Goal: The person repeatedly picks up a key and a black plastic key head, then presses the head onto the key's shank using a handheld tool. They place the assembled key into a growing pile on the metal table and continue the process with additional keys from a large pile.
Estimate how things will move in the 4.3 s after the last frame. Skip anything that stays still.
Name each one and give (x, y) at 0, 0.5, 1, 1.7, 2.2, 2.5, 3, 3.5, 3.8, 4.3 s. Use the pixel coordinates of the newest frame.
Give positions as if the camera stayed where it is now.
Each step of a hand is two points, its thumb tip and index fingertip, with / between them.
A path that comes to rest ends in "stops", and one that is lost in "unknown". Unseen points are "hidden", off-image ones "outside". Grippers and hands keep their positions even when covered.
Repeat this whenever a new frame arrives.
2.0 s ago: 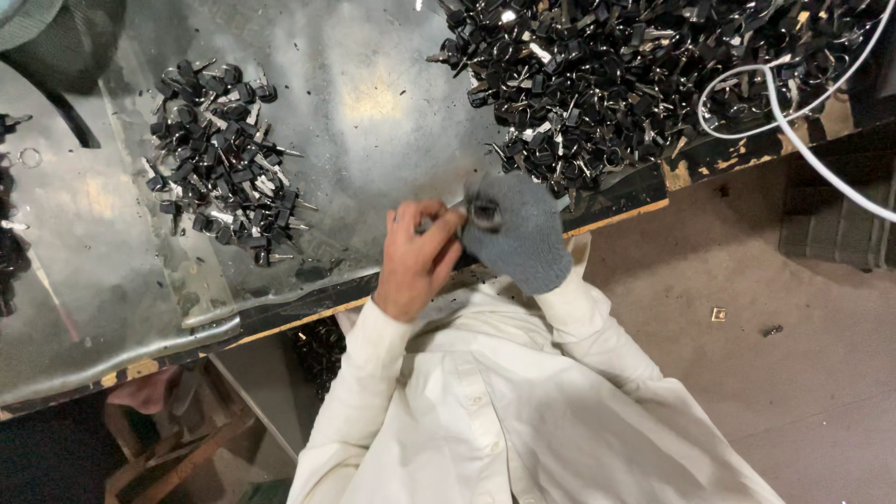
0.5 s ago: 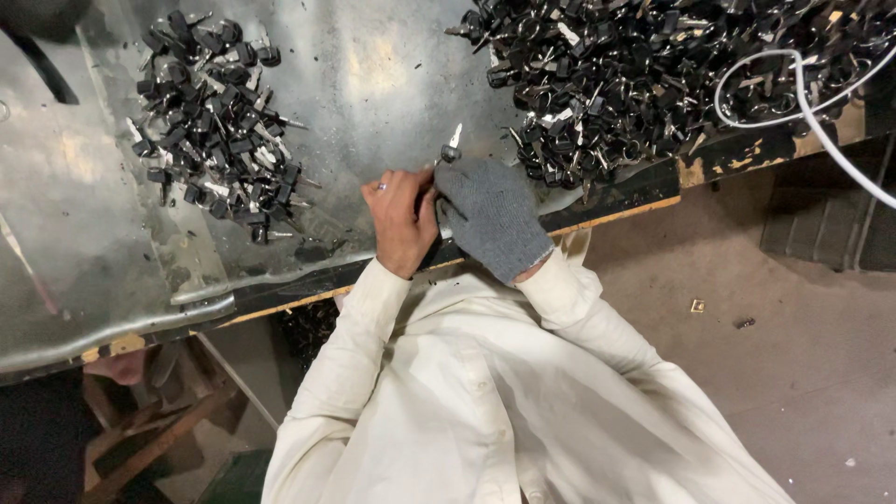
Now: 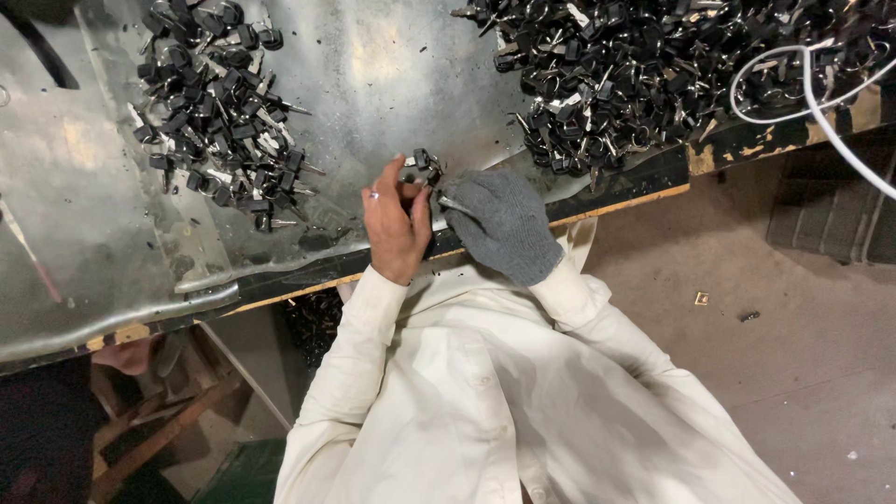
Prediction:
metal hand tool: (454, 206) (472, 194) (469, 176) (434, 217) (426, 221) (487, 205) (518, 189) (534, 184) (525, 179) (530, 210)
black-headed keys on a ring: (424, 168) (428, 181) (414, 151) (422, 164) (411, 165) (370, 153) hidden hidden hidden hidden
black-headed keys on a ring: hidden hidden hidden hidden hidden hidden outside (471, 83) (496, 138) (496, 138)
left hand: (421, 191)/(398, 160) (463, 245)/(425, 190) (421, 172)/(411, 156) (415, 194)/(419, 188) (408, 195)/(410, 184) (350, 169)/(341, 150) (493, 8)/outside (435, 91)/(448, 57) (484, 75)/(489, 45) (504, 242)/(510, 217)
right hand: (448, 211)/(443, 182) (458, 191)/(452, 166) (467, 177)/(467, 163) (438, 200)/(428, 167) (424, 205)/(417, 171) (466, 222)/(472, 170) (493, 210)/(515, 146) (498, 207)/(517, 167) (492, 203)/(515, 162) (508, 235)/(513, 185)

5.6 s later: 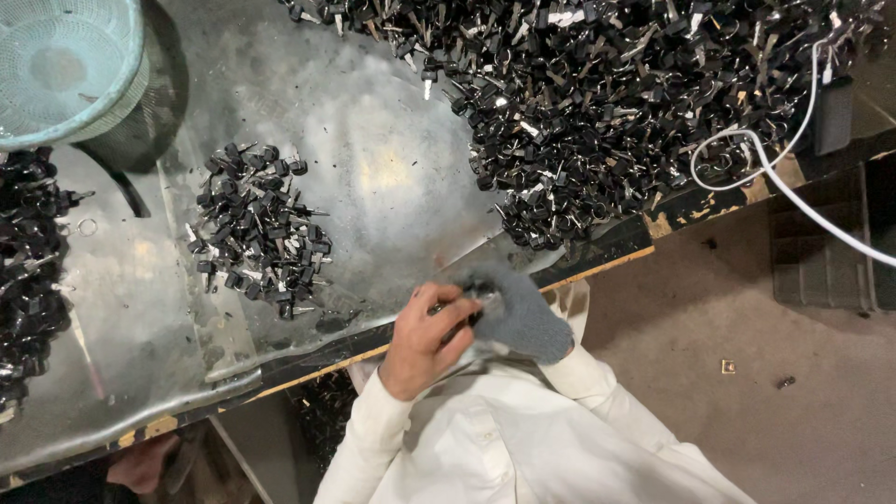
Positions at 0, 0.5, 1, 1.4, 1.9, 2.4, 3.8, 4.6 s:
metal hand tool: (484, 294) (469, 262) (449, 255) (442, 277) (440, 270) (439, 268) (459, 238) (447, 258)
black-headed keys on a ring: (451, 304) (445, 237) (438, 232) (437, 229) (422, 228) (420, 235) stops
left hand: (465, 328)/(471, 303) (437, 260)/(435, 249) (424, 259)/(426, 247) (430, 255)/(431, 252) (417, 257)/(397, 228) (407, 259)/(405, 243) (423, 251)/(420, 236) (414, 258)/(411, 252)
right hand: (460, 323)/(454, 279) (462, 269)/(466, 241) (446, 260)/(441, 240) (447, 262)/(437, 243) (442, 277)/(438, 257) (438, 273)/(434, 254) (448, 254)/(460, 214) (433, 263)/(431, 239)

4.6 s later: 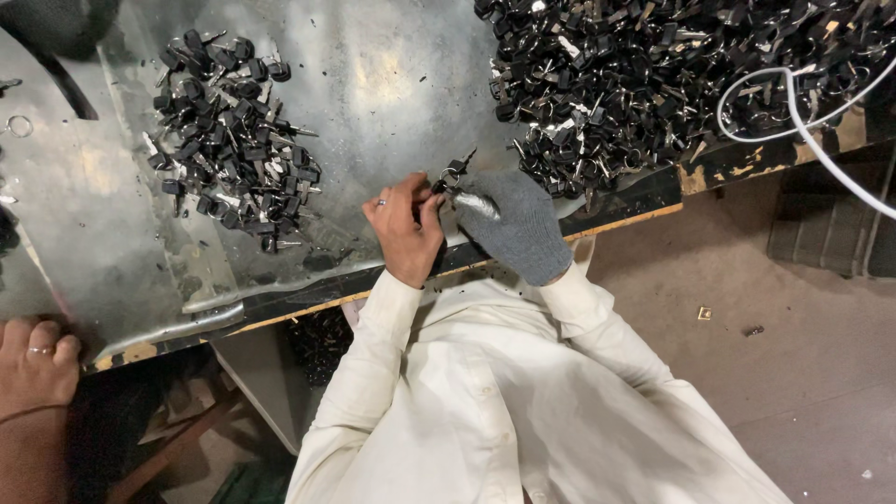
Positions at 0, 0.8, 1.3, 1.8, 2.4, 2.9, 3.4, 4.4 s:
metal hand tool: (476, 204) (459, 203) (449, 211) (445, 213) (443, 229) (544, 209) (537, 211) (477, 220)
black-headed keys on a ring: (449, 176) (439, 175) (451, 174) (446, 178) (443, 176) (315, 115) hidden hidden
black-headed keys on a ring: hidden hidden hidden hidden hidden hidden (505, 194) (475, 178)
left hand: (433, 197)/(431, 190) (422, 207)/(433, 185) (421, 209)/(435, 184) (423, 210)/(429, 189) (431, 213)/(409, 182) (450, 126)/(467, 69) (497, 201)/(498, 189) (452, 207)/(456, 201)
right hand: (459, 209)/(460, 180) (450, 216)/(445, 191) (454, 212)/(451, 188) (445, 203)/(443, 185) (441, 219)/(436, 192) (525, 218)/(541, 141) (505, 240)/(515, 180) (478, 212)/(478, 189)

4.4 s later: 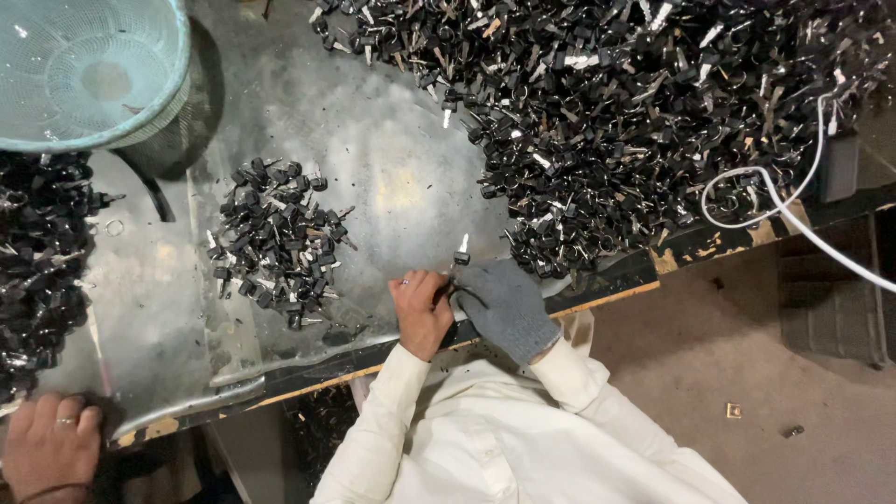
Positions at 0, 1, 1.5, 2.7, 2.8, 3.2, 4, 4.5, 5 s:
metal hand tool: (459, 297) (449, 298) (444, 309) (494, 308) (488, 301) (496, 292) (438, 298) (434, 300) (431, 301)
black-headed keys on a ring: (459, 265) (446, 259) (431, 252) (453, 303) (465, 302) (459, 324) (442, 264) stops
left hand: (441, 289)/(445, 284) (434, 289)/(442, 268) (427, 282)/(417, 256) (432, 324)/(436, 293) (454, 321)/(456, 298) (470, 326)/(463, 314) (427, 282)/(427, 284) (423, 280)/(426, 272) (418, 289)/(425, 272)
right hand: (459, 290)/(459, 271) (452, 296)/(451, 278) (449, 302)/(444, 277) (483, 304)/(469, 268) (481, 322)/(473, 270) (474, 297)/(481, 252) (440, 290)/(435, 268) (438, 286)/(435, 272) (444, 297)/(436, 274)

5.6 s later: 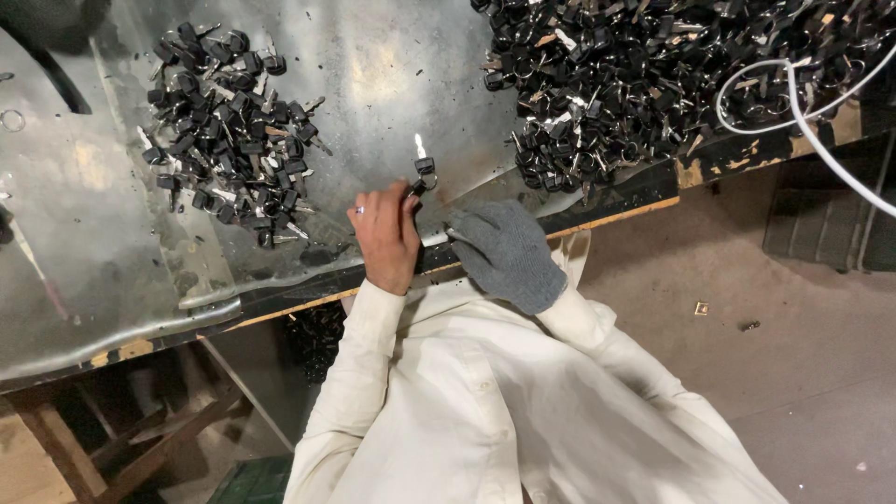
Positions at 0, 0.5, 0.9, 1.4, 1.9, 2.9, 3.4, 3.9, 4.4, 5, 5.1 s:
metal hand tool: (445, 237) (478, 227) (545, 213) (522, 227) (481, 227) (450, 228) (455, 219) (450, 222) (457, 227) (447, 229) (447, 229)
black-headed keys on a ring: (423, 175) (429, 206) (323, 99) stops
black-headed keys on a ring: hidden hidden hidden (499, 232) (454, 169) (449, 170) (458, 170) (460, 186) (441, 185) (446, 196) (447, 195)
left hand: (412, 205)/(404, 180) (417, 223)/(407, 196) (493, 68)/outside (492, 243)/(501, 223) (447, 194)/(444, 177) (433, 204)/(439, 196) (437, 190)/(441, 176) (441, 211)/(427, 180) (421, 213)/(425, 188) (433, 216)/(422, 185) (433, 217)/(425, 186)
right hand: (460, 247)/(456, 221) (467, 212)/(453, 191) (532, 232)/(541, 163) (497, 255)/(502, 201) (476, 231)/(484, 194) (452, 218)/(453, 202) (458, 217)/(457, 190) (460, 227)/(459, 205) (461, 236)/(459, 215) (453, 233)/(452, 204) (454, 232)/(453, 201)

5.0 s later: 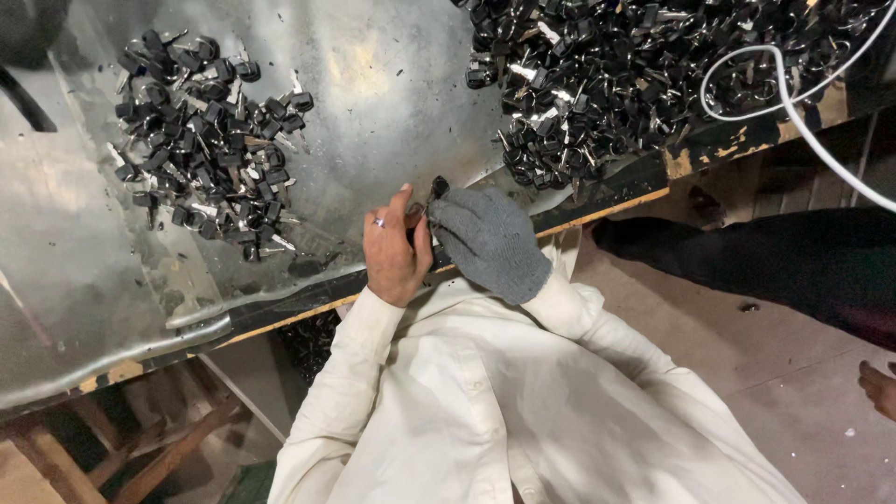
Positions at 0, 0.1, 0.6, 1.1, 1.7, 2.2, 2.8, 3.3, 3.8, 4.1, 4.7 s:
metal hand tool: (434, 231) (434, 231) (436, 221) (453, 217) (485, 212) (454, 184) (425, 236) (489, 213) (492, 230) (488, 185) (449, 222)
black-headed keys on a ring: (431, 197) (432, 196) (442, 192) (443, 188) (462, 219) (434, 163) (419, 179) (311, 121) stops
black-headed keys on a ring: hidden hidden hidden hidden hidden hidden hidden (487, 65) (464, 249) (471, 187) (429, 184)
left hand: (421, 217)/(406, 187) (420, 218)/(410, 188) (430, 231)/(421, 198) (433, 220)/(416, 187) (453, 234)/(439, 198) (425, 184)/(414, 156) (408, 209)/(411, 206) (465, 97)/(469, 30) (469, 255)/(471, 236) (463, 206)/(462, 183) (414, 215)/(419, 205)
right hand: (441, 235)/(437, 205) (441, 234)/(438, 202) (443, 226)/(439, 211) (447, 215)/(446, 197) (447, 235)/(466, 188) (445, 182)/(464, 130) (425, 220)/(420, 194) (467, 227)/(479, 173) (467, 252)/(468, 206) (471, 195)/(481, 147) (447, 228)/(442, 204)

